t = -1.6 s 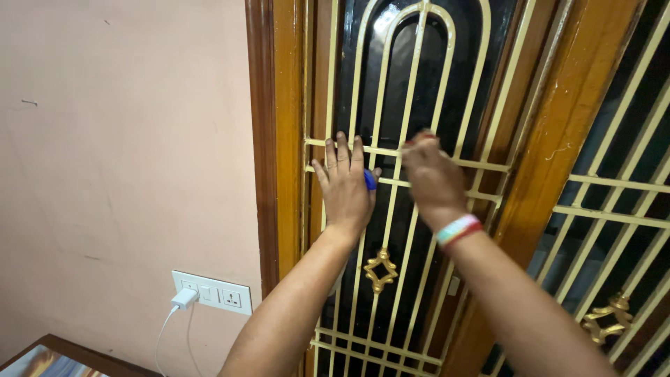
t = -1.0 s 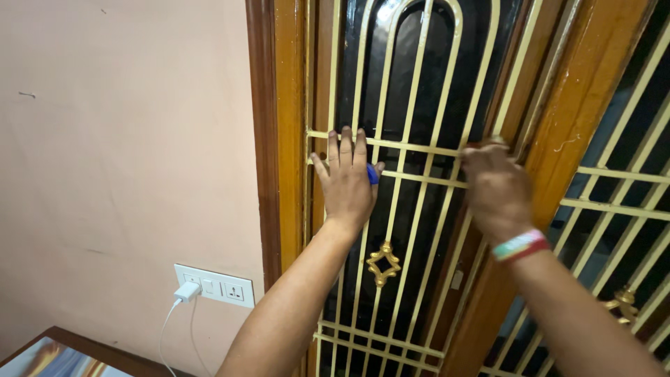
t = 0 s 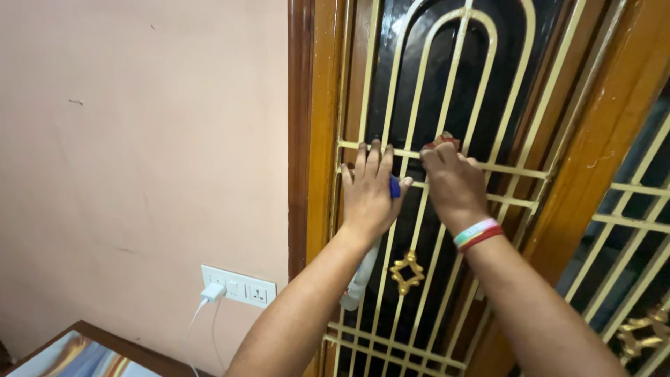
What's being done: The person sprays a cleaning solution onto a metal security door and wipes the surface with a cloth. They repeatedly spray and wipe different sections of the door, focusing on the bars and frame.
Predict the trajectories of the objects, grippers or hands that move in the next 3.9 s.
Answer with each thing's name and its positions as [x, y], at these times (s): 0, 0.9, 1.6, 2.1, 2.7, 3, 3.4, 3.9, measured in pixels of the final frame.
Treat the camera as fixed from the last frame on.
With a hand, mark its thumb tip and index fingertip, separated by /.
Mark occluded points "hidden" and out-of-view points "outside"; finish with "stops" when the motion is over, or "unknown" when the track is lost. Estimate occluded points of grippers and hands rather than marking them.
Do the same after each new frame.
clear spray bottle with blue nozzle: [368, 254] [357, 263] [359, 267] [358, 266] [381, 220] stops
red patterned cloth: [443, 146] [510, 191] [511, 189] [484, 185] [549, 34] [547, 12] [503, 112] [509, 30]
left hand: [411, 180]/[389, 147] [399, 195]/[383, 162] [395, 194]/[384, 164] [396, 195]/[384, 163] [425, 126]/[403, 86] [427, 134]/[406, 92] [426, 141]/[407, 99] [424, 142]/[408, 99]
right hand: [433, 162]/[427, 154] [493, 197]/[498, 191] [504, 198]/[509, 191] [483, 197]/[484, 188] [563, 28]/[571, 30] [560, 24]/[562, 42] [526, 119]/[514, 101] [513, 48]/[526, 51]

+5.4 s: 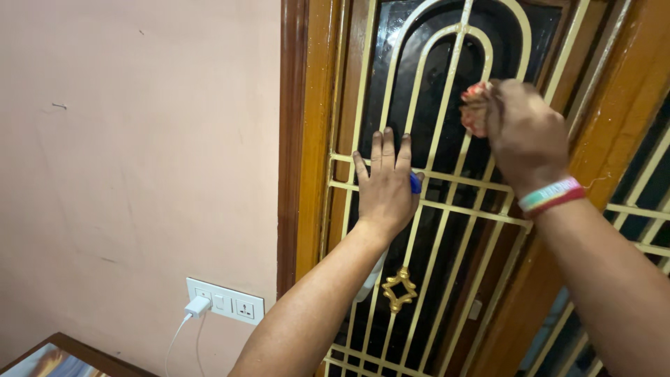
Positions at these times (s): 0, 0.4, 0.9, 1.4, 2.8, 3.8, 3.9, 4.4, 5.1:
red patterned cloth: [477, 109] [460, 114] [462, 100] [447, 147] [465, 124] [478, 106] [487, 81] [473, 99] [488, 115]
right hand: [484, 91]/[491, 95] [452, 126]/[458, 107] [463, 118]/[465, 101] [452, 162]/[450, 152] [459, 123]/[463, 116] [465, 129]/[464, 131] [475, 108]/[471, 105] [467, 117]/[467, 117] [463, 129]/[459, 119]

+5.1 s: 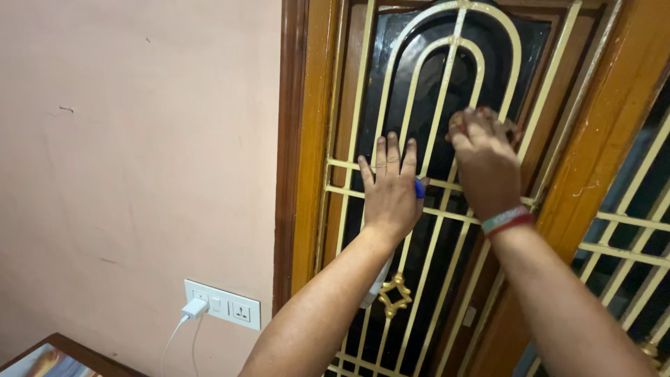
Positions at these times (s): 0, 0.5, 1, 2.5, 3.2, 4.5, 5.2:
clear spray bottle with blue nozzle: [387, 257] [387, 258] [388, 256] [396, 258] [372, 261] [390, 252] [388, 246]
red patterned cloth: [484, 125] [480, 108] [511, 107] [496, 178] [505, 165] [507, 148] [500, 159]
left hand: [427, 182]/[411, 141] [426, 182]/[412, 141] [427, 181]/[412, 141] [426, 192]/[417, 152] [420, 190]/[415, 145] [428, 166]/[411, 126] [424, 165]/[406, 125]
right hand: [460, 138]/[456, 128] [466, 126]/[461, 114] [505, 117]/[504, 114] [460, 214]/[475, 173] [460, 178]/[496, 138] [454, 179]/[504, 131] [448, 193]/[489, 140]

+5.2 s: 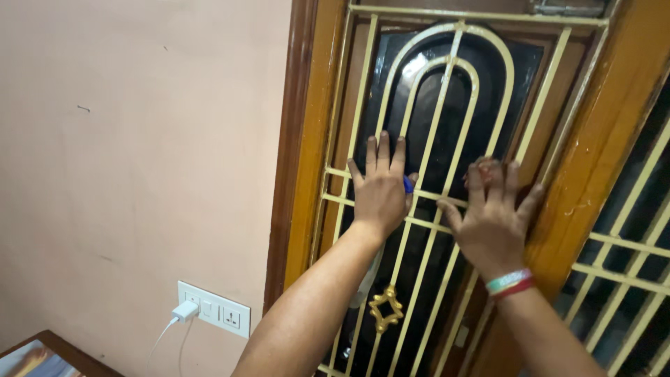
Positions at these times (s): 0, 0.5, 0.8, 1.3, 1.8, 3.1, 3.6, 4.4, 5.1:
clear spray bottle with blue nozzle: [377, 253] [379, 254] [378, 256] [377, 256] [378, 259] [378, 256] [376, 255] [370, 257] [355, 239]
red patterned cloth: [485, 174] [511, 159] [531, 111] [536, 104] [498, 184] [487, 163] [469, 153] [467, 180] [480, 122]
left hand: [415, 177]/[399, 139] [416, 178]/[401, 140] [415, 177]/[401, 140] [415, 178]/[402, 140] [414, 179]/[399, 143] [415, 178]/[401, 142] [416, 177]/[399, 141] [411, 180]/[393, 141] [388, 160]/[368, 125]
right hand: [436, 204]/[475, 156] [469, 187]/[505, 148] [476, 141]/[533, 100] [488, 124]/[539, 83] [452, 208]/[500, 172] [446, 180]/[490, 133] [415, 169]/[456, 120] [446, 193]/[448, 161] [441, 122]/[428, 91]

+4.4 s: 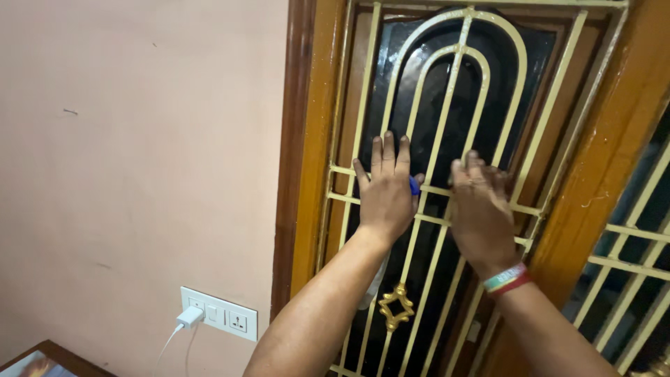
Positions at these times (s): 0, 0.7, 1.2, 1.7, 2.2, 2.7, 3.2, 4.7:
clear spray bottle with blue nozzle: [382, 257] [365, 239] [365, 242] [363, 237] [364, 241] [364, 242] [363, 242] [354, 242]
red patterned cloth: [482, 176] [493, 115] [492, 132] [461, 113] [449, 152] [446, 144] [459, 117] [412, 152]
left hand: [422, 177]/[403, 137] [398, 157]/[376, 121] [395, 161]/[376, 126] [392, 159]/[373, 126] [393, 161]/[373, 128] [392, 161]/[371, 127] [392, 163]/[371, 129] [379, 148]/[358, 124]
right hand: [458, 190]/[461, 157] [453, 116]/[439, 84] [449, 118]/[439, 95] [418, 137]/[437, 101] [402, 184]/[431, 137] [399, 169]/[429, 128] [408, 134]/[443, 100] [395, 172]/[411, 136]

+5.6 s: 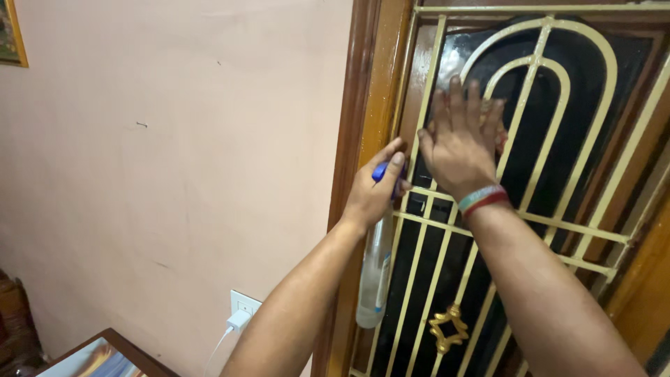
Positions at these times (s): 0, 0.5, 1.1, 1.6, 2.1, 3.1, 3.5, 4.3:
clear spray bottle with blue nozzle: [378, 249] [380, 246] [378, 232] [376, 250] [381, 252] [369, 226] [374, 218] [363, 238]
red patterned cloth: [482, 126] [478, 130] [456, 123] [458, 129] [449, 147] [450, 51] [457, 82] [461, 152]
left hand: [402, 157]/[402, 141] [400, 160]/[402, 140] [407, 151]/[411, 128] [420, 162]/[410, 122] [418, 173]/[413, 134] [401, 137]/[386, 100] [410, 145]/[384, 99] [396, 163]/[384, 118]
right hand: [419, 135]/[438, 91] [420, 146]/[434, 98] [420, 143]/[428, 97] [422, 149]/[430, 104] [421, 174]/[423, 130] [432, 61]/[435, 45] [423, 102]/[421, 90] [406, 169]/[395, 137]

